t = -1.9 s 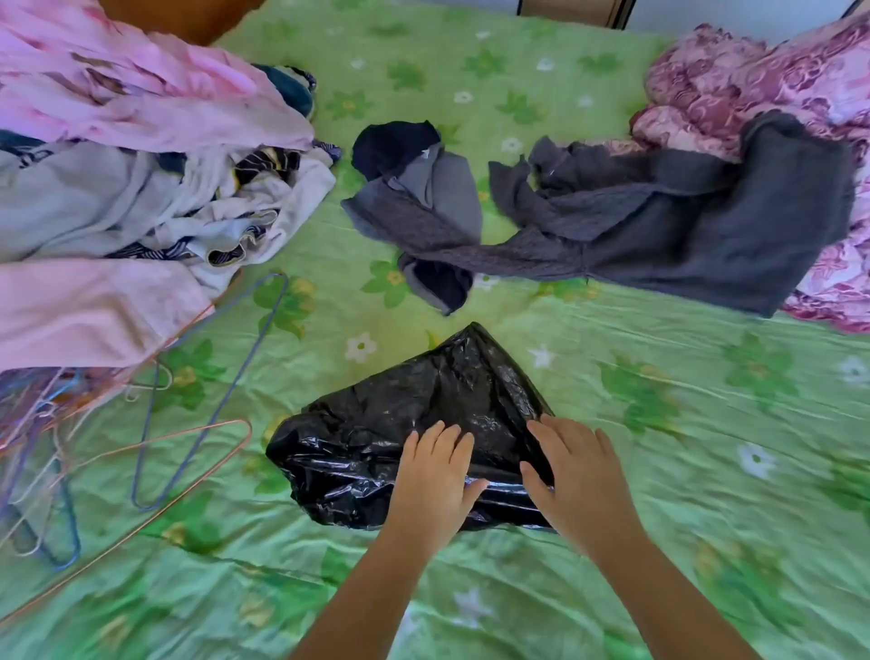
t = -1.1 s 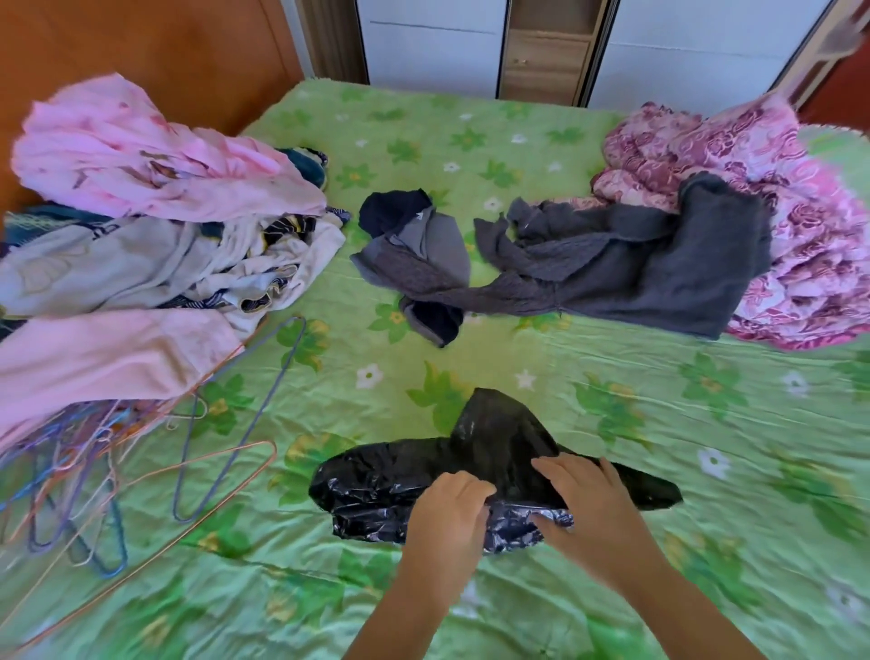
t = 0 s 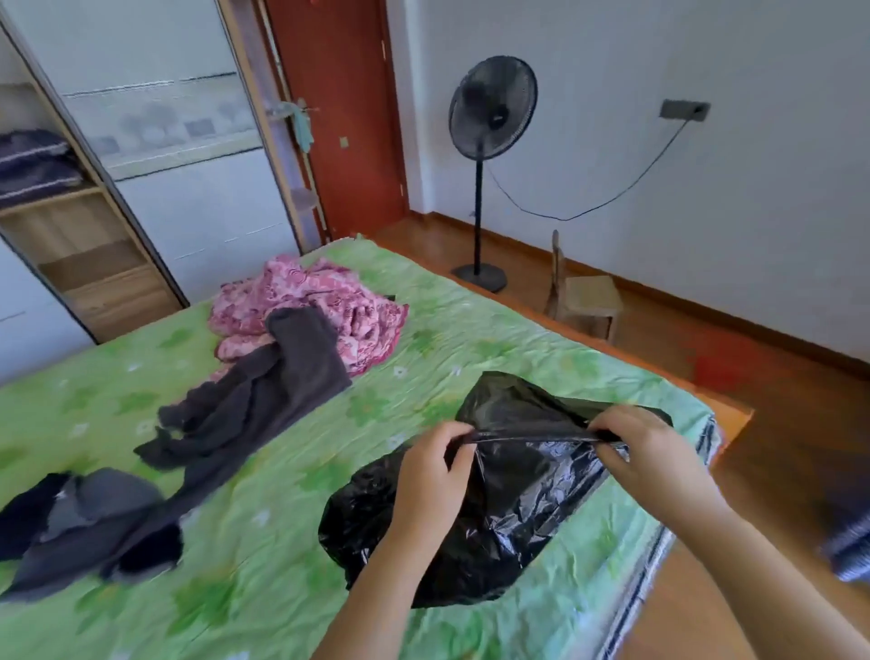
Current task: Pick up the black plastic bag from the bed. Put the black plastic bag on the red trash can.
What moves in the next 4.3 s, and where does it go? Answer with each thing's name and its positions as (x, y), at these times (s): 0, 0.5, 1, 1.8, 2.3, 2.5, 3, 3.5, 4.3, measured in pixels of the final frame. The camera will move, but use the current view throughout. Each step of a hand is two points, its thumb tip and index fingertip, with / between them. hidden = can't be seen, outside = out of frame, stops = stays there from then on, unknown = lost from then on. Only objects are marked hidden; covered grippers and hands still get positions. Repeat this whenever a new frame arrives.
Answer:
black plastic bag: (483, 493) (836, 496) outside outside outside outside outside (859, 199) (818, 186)
left hand: (471, 439)/(476, 424) (814, 430)/(826, 422) outside outside (849, 231)/(865, 219) (869, 210)/outside (843, 202)/(854, 196) (792, 189)/(796, 186) (811, 185)/(817, 178)
right hand: (604, 452)/(594, 440) outside outside outside outside outside outside (834, 183)/(831, 181) (842, 179)/(839, 178)

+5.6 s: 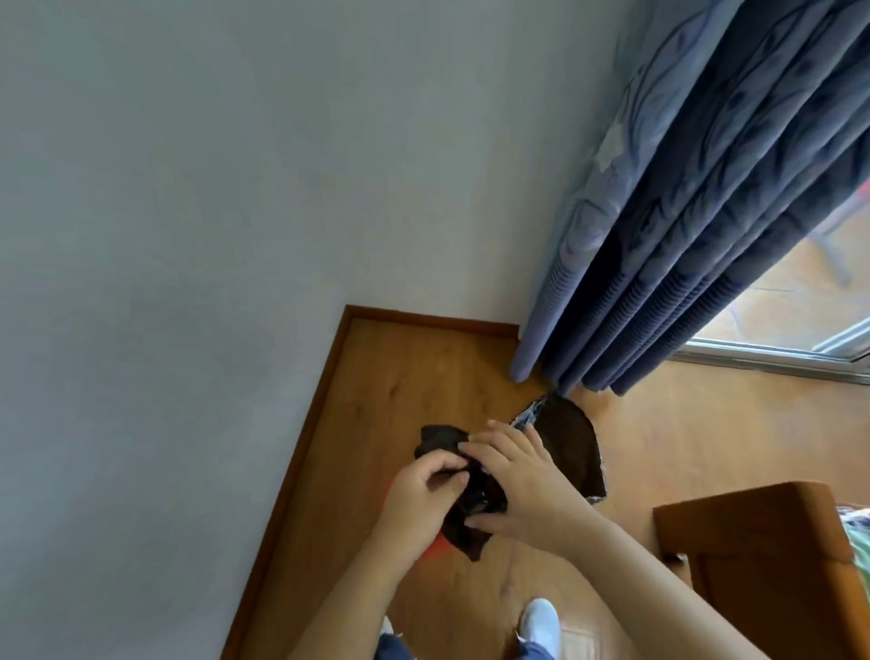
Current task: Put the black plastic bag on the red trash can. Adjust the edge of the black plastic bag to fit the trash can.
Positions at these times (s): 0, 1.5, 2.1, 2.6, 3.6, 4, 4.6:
black plastic bag: (469, 493) (485, 498) (459, 514) (457, 513) (437, 502) (437, 510) (439, 511)
left hand: (464, 470)/(476, 466) (460, 476)/(463, 476) (450, 483)/(444, 480) (439, 497)/(442, 490) (412, 459)/(420, 460) (422, 482)/(415, 454) (431, 519)/(431, 475)
right hand: (464, 512)/(455, 438) (494, 448)/(484, 446) (442, 491)/(438, 474) (441, 467)/(441, 466) (474, 461)/(469, 455) (472, 477)/(461, 469) (446, 510)/(447, 478)

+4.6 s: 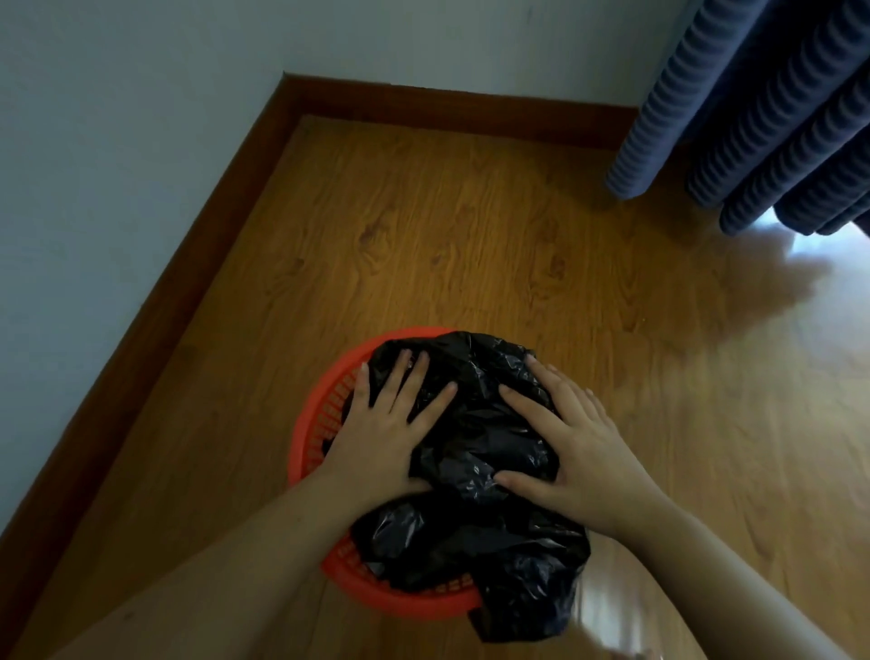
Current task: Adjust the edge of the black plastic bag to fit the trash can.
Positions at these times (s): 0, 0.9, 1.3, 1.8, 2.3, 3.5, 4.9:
black plastic bag: (469, 476) (481, 472) (503, 472) (515, 469) (499, 466) (408, 453) (431, 410)
left hand: (443, 494)/(447, 378) (470, 478)/(486, 411) (478, 485)/(477, 402) (559, 445)/(562, 385) (413, 393)/(424, 377) (329, 373)/(322, 374) (295, 349)/(304, 309)
right hand: (495, 476)/(499, 380) (496, 470)/(505, 372) (559, 470)/(556, 367) (591, 425)/(579, 402) (556, 427)/(544, 353) (351, 398)/(362, 352) (436, 309)/(427, 281)

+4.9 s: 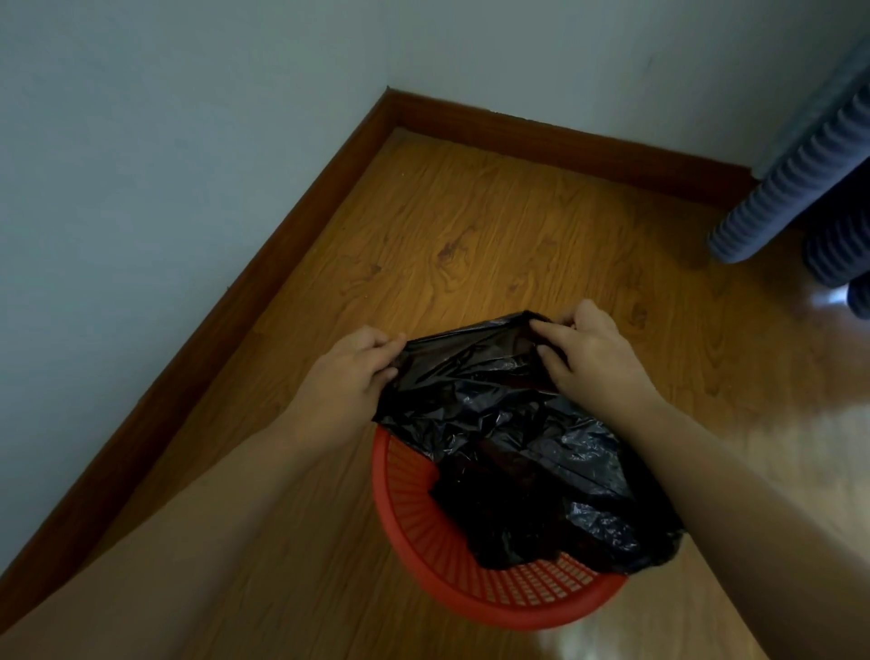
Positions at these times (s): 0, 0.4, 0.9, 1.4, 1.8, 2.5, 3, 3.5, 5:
black plastic bag: (523, 449) (555, 474) (572, 428) (563, 400) (564, 400) (571, 404) (569, 387) (568, 389) (526, 561)
red mesh trash can: (496, 497) (496, 497) (536, 439) (553, 406) (555, 406) (560, 402) (559, 400) (558, 401) (541, 547)
left hand: (394, 361)/(407, 322) (409, 348)/(412, 334) (536, 442)/(518, 408) (403, 394)/(410, 406) (441, 387)/(436, 410) (533, 494)/(525, 468) (500, 428)/(508, 420) (501, 447)/(514, 451) (461, 449)/(472, 402)
right hand: (540, 343)/(531, 312) (579, 379)/(581, 374) (633, 364)/(625, 368) (672, 366)/(662, 368) (654, 377)/(666, 369) (598, 499)/(597, 492) (568, 488)/(580, 454) (599, 478)/(604, 444) (569, 471)/(554, 437)

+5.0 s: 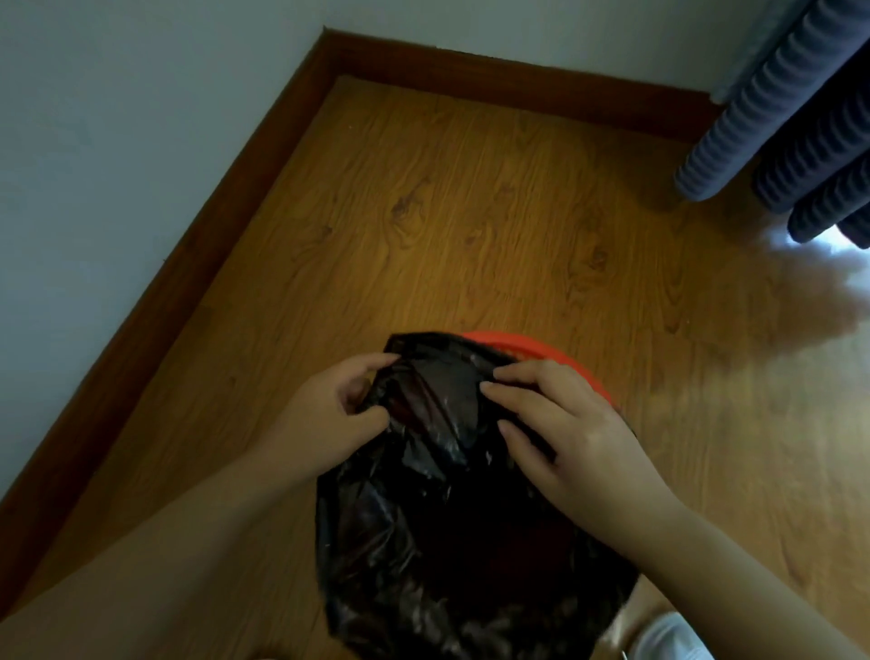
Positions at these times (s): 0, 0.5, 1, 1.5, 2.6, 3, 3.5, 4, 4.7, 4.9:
black plastic bag: (462, 504) (462, 531) (447, 536) (462, 512) (479, 408) (485, 347) (487, 341) (490, 330) stops
red mesh trash can: (483, 490) (469, 527) (448, 539) (459, 515) (479, 414) (488, 351) (489, 345) (491, 334) stops
left hand: (399, 402)/(407, 354) (399, 417)/(427, 376) (402, 416)/(409, 417) (383, 382)/(393, 394) (351, 337)/(363, 360) (361, 318)/(366, 335) (425, 394)/(413, 365) (459, 447)/(462, 434) (486, 451)/(478, 439) (470, 441)/(469, 443)
right hand: (501, 413)/(487, 381) (509, 406)/(517, 397) (538, 386)/(539, 398) (559, 386)/(530, 393) (590, 362)/(576, 373) (640, 319)/(630, 296) (508, 445)/(511, 419) (534, 440)/(540, 407) (492, 439)/(497, 434) (501, 444)/(500, 416)

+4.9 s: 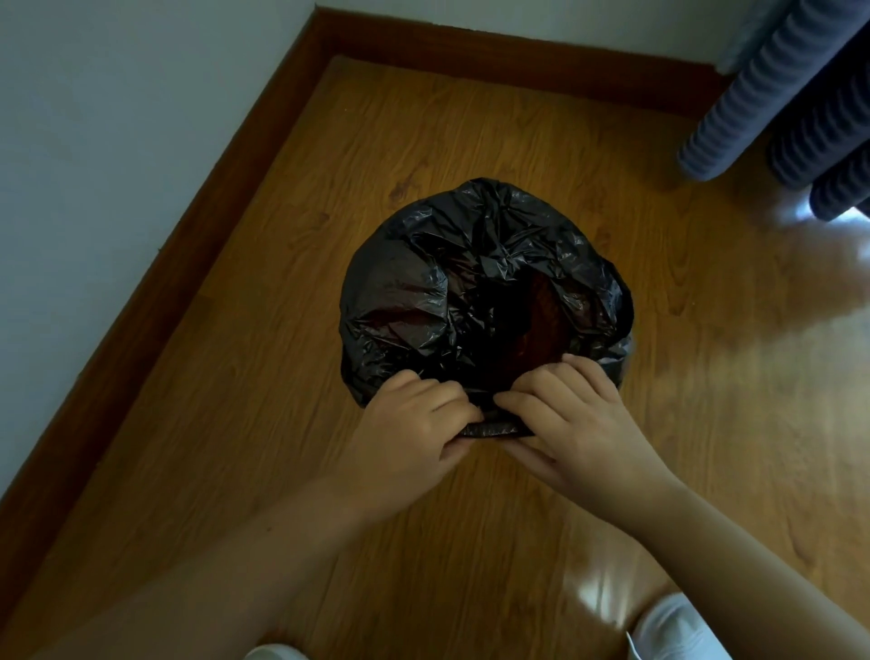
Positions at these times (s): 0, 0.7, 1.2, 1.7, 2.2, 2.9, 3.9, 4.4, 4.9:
black plastic bag: (485, 310) (476, 299) (469, 304) stops
red mesh trash can: (487, 314) (476, 303) (470, 308) (466, 306) stops
left hand: (471, 426)/(470, 428) (452, 415)/(460, 405) (419, 409)/(432, 404) (467, 424)/(469, 406) (414, 421)/(435, 410) (435, 411)/(448, 410) (442, 409)/(440, 400) (403, 399)/(419, 398) (438, 407)/(451, 399)
right hand: (503, 429)/(502, 401) (505, 409)/(502, 389) (485, 413)/(486, 397) (491, 408)/(488, 398) (480, 418)/(479, 406) (467, 429)/(473, 389) (476, 426)/(481, 384) (505, 400)/(499, 392) (477, 412)/(481, 389)

